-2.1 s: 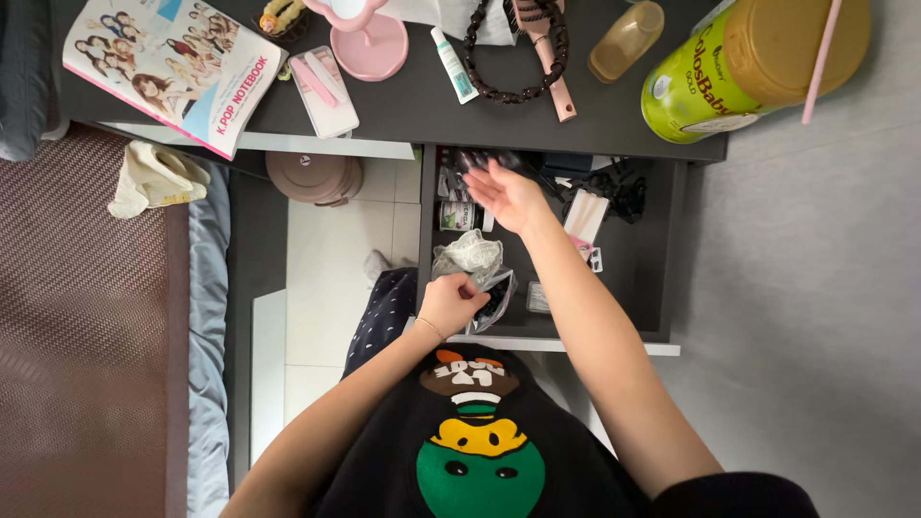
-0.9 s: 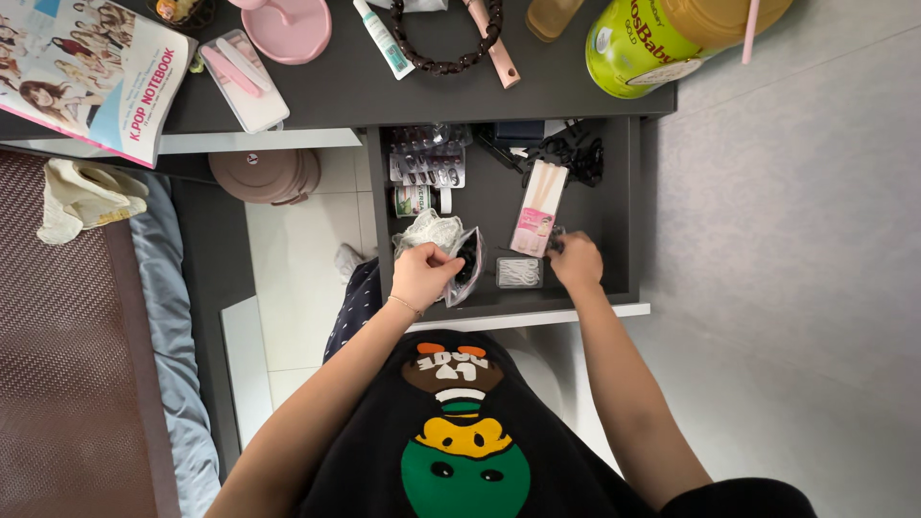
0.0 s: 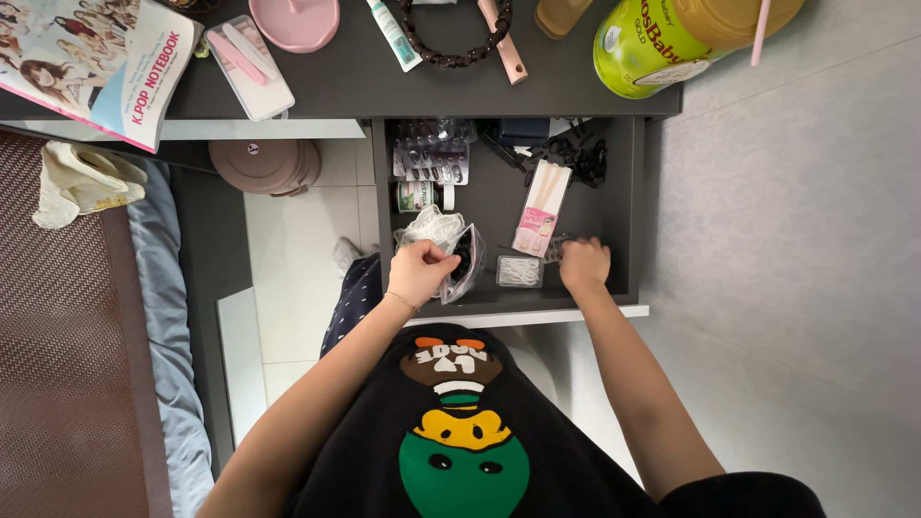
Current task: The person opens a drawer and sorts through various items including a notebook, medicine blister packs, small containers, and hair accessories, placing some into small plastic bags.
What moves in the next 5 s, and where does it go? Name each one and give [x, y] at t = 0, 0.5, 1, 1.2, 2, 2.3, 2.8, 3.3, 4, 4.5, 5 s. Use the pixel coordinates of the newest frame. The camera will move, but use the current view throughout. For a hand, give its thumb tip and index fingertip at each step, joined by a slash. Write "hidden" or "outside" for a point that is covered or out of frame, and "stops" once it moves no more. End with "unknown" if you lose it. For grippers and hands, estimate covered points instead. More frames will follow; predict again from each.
clear zip bag of black hair ties: [462, 263] [462, 262] [478, 250] [486, 250] [460, 261] [463, 259] [449, 266] [453, 267] [452, 278] stops
navy blue box: [524, 128] [524, 128] [524, 128] [524, 128] [520, 136] [497, 201] [485, 224] stops
blister pack of dark capsules: [432, 140] [432, 140] [432, 140] [432, 140] [432, 140] [432, 140] [432, 140] [465, 139] [449, 135] [458, 154] [464, 137]
left hand: [455, 260]/[445, 266] [457, 258]/[445, 264] [478, 245]/[463, 254] [482, 245]/[469, 253] [456, 256]/[447, 265] [457, 255]/[448, 263] [445, 258]/[435, 267] [445, 263]/[435, 273] [449, 275]/[437, 283] stops
right hand: [564, 263]/[565, 258] [559, 215]/[565, 213] [501, 306]/[503, 305] [501, 307]/[503, 308] [496, 158]/[546, 140] [485, 238]/[523, 204] [518, 199]/[564, 169] [508, 167]/[498, 117] [467, 176]/[461, 114] [476, 191]/[477, 143] [473, 162]/[480, 139]

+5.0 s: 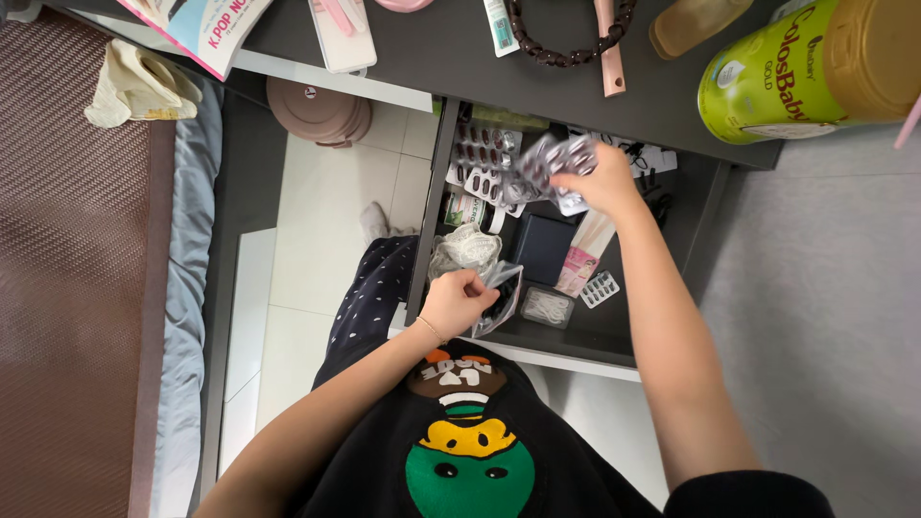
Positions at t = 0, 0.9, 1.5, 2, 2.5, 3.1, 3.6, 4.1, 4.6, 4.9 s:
clear zip bag of black hair ties: [498, 298] [498, 297] [498, 298] [533, 319] [504, 304] [522, 274] [511, 272] [526, 282] [546, 287] [548, 291]
pink packet of wooden sticks: [584, 253] [584, 253] [584, 253] [584, 253] [584, 253] [596, 245] [623, 248] [572, 204] stops
black and white card package: hidden hidden hidden hidden hidden [578, 169] [578, 169] [612, 212] [640, 194] [631, 202]
blister pack of dark capsules: [561, 161] [492, 171] [495, 184] stops
left hand: [495, 293]/[480, 299] [491, 295]/[478, 299] [490, 295]/[477, 298] [525, 334]/[507, 334] [501, 307]/[487, 309] [518, 266]/[502, 275] [507, 262]/[493, 273] [527, 277]/[509, 289] [543, 279]/[526, 289] [547, 284]/[528, 294]
right hand: [554, 184]/[567, 161] [505, 170]/[496, 188] [556, 199]/[563, 174] [500, 186]/[514, 169] [591, 190]/[597, 177] [630, 223]/[625, 214] [592, 253]/[630, 254] [591, 216]/[615, 208] [634, 219]/[648, 199] [595, 217]/[612, 195]

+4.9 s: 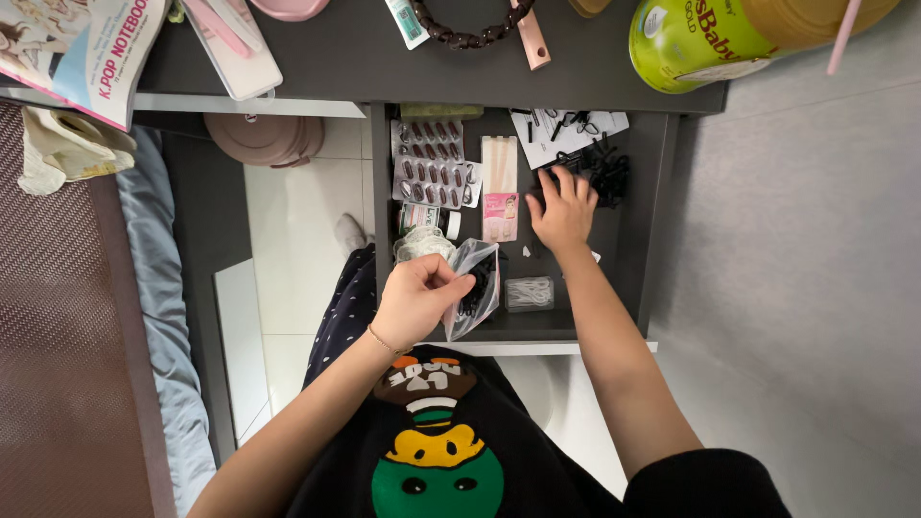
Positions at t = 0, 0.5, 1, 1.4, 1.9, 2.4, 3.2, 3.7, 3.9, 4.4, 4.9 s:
clear zip bag of black hair ties: [473, 288] [477, 289] [476, 290] [477, 291] [471, 292] [473, 294] [469, 295] [467, 298] [470, 298] [387, 294] [208, 315]
black and white card package: [554, 178] [565, 183] [561, 201] [565, 193] [568, 189] [572, 202] [580, 212] [564, 220] [559, 208] [492, 196] [226, 219]
left hand: [470, 282]/[454, 295] [473, 284]/[458, 296] [473, 285]/[457, 297] [475, 285]/[459, 297] [470, 285]/[453, 298] [471, 287]/[455, 300] [466, 289]/[450, 303] [465, 290]/[449, 303] [466, 290]/[450, 304] [371, 287]/[362, 302] [194, 306]/[196, 320]
right hand: [531, 198]/[542, 173] [551, 209]/[569, 186] [586, 202]/[590, 192] [549, 224]/[574, 193] [564, 214]/[570, 203] [580, 209]/[580, 197] [612, 198]/[590, 213] [589, 198]/[583, 208] [581, 200]/[581, 208] [529, 188]/[528, 181] [271, 203]/[275, 192]

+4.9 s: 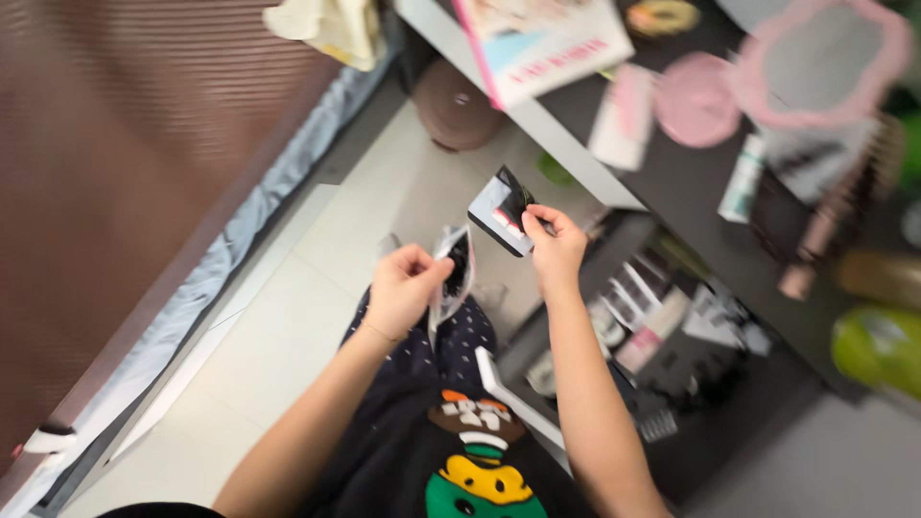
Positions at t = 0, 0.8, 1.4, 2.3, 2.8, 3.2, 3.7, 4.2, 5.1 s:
clear zip bag of black hair ties: [452, 279] [360, 237] [363, 219] [668, 348] [669, 412] [662, 405] [658, 410] [654, 417] [647, 423]
black and white card package: [502, 210] [441, 155] hidden hidden hidden hidden hidden hidden hidden
blister pack of dark capsules: hidden hidden hidden hidden hidden [746, 347] [739, 344] [736, 431] [755, 451]
blister pack of dark capsules: hidden hidden hidden hidden hidden [721, 320] [717, 320] [687, 375] [676, 362]
white paper slip: [724, 321] [724, 321] [724, 321] [724, 321] [761, 362] [720, 349] [720, 366] [707, 434] outside
left hand: [448, 264]/[438, 275] [356, 234]/[351, 245] [357, 215]/[353, 226] [658, 336]/[641, 342] [669, 401]/[653, 403] [661, 398]/[644, 399] [659, 402]/[643, 406] [656, 412]/[639, 414] [649, 416]/[631, 418]
right hand: [526, 220]/[530, 211] [452, 157]/[457, 155] [416, 160]/[431, 148] [677, 338]/[686, 327] [716, 298]/[744, 291] [706, 356]/[714, 349] [746, 328]/[772, 315] [675, 381]/[710, 368] [644, 357]/[667, 346]

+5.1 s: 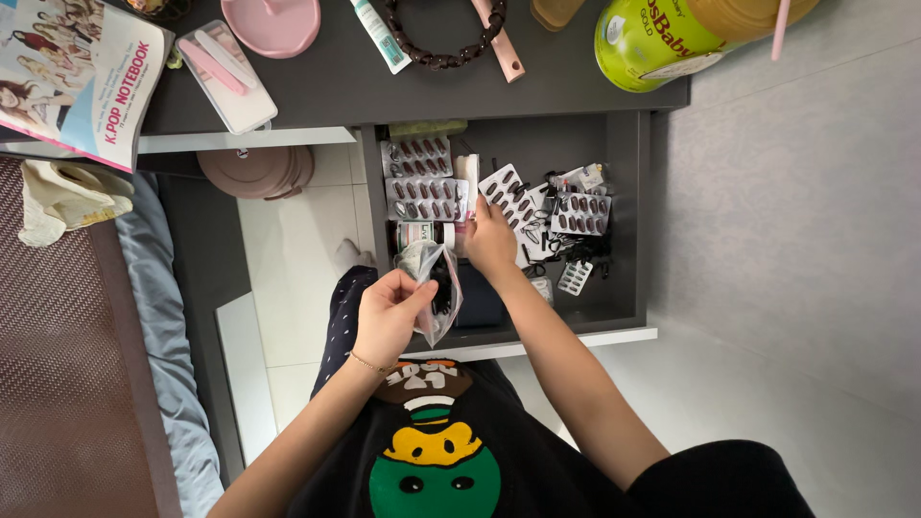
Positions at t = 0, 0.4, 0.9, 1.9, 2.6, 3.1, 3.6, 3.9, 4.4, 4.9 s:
clear zip bag of black hair ties: [436, 291] [437, 290] [424, 289] [202, 334] [193, 333] [224, 341] [268, 339] [414, 351] [479, 346] [466, 327]
blister pack of dark capsules: [581, 213] [581, 213] [581, 213] [581, 213] [581, 213] [581, 213] [581, 213] [581, 213] [628, 219] [571, 206]
blister pack of dark capsules: [507, 197] [499, 185] [557, 266] stops
small clear plastic wrapper: [581, 178] [581, 178] [574, 175] [265, 234] [239, 199] hidden hidden hidden hidden hidden
left hand: [431, 284]/[420, 299] [432, 284]/[420, 299] [421, 283]/[410, 298] [196, 337]/[198, 353] [188, 335]/[191, 345] [220, 347]/[223, 357] [255, 339]/[254, 358] [395, 344]/[387, 366] [465, 333]/[453, 353] [459, 315]/[444, 335]
right hand: [469, 222]/[480, 195] [498, 200]/[493, 177] [527, 195]/[558, 163] [270, 209]/[272, 185] [249, 185]/[252, 186] [267, 243]/[270, 249] [356, 264]/[346, 259] [548, 259]/[549, 239] [608, 288]/[623, 239] [564, 206]/[578, 201]

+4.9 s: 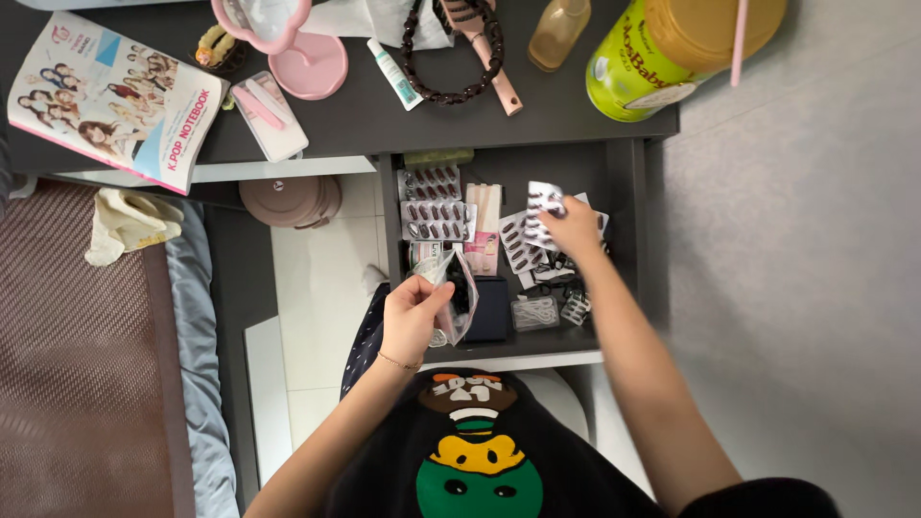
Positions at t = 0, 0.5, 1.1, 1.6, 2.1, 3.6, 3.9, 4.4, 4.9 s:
clear zip bag of black hair ties: [453, 295] [449, 288] [452, 290] [464, 293] [470, 296] [461, 300] [465, 295] [445, 291] [468, 281]
pink packet of wooden sticks: [482, 227] [482, 227] [482, 227] [482, 227] [482, 227] [482, 227] [482, 227] [482, 227] [505, 224]
blister pack of dark capsules: [544, 213] [571, 230] [546, 171] [542, 163] stops
white paper slip: [587, 219] [587, 219] [587, 219] [587, 219] [587, 219] [587, 219] [566, 234] stops
bunch of black hair ties: [564, 270] [564, 270] [564, 270] [569, 240] [563, 257] [561, 297] [571, 279] stops
left hand: [448, 286]/[436, 301] [444, 282]/[434, 296] [449, 282]/[440, 295] [460, 288]/[448, 302] [463, 289]/[452, 303] [456, 292]/[447, 306] [459, 287]/[448, 300] [438, 291]/[429, 307] [464, 273]/[453, 287]
right hand: [540, 214]/[553, 211] [571, 228]/[578, 227] [556, 179]/[556, 158] [554, 257]/[576, 216] [554, 284]/[578, 234] [592, 282]/[597, 279] [551, 244]/[558, 227] [473, 177]/[473, 157] [531, 193]/[542, 194]

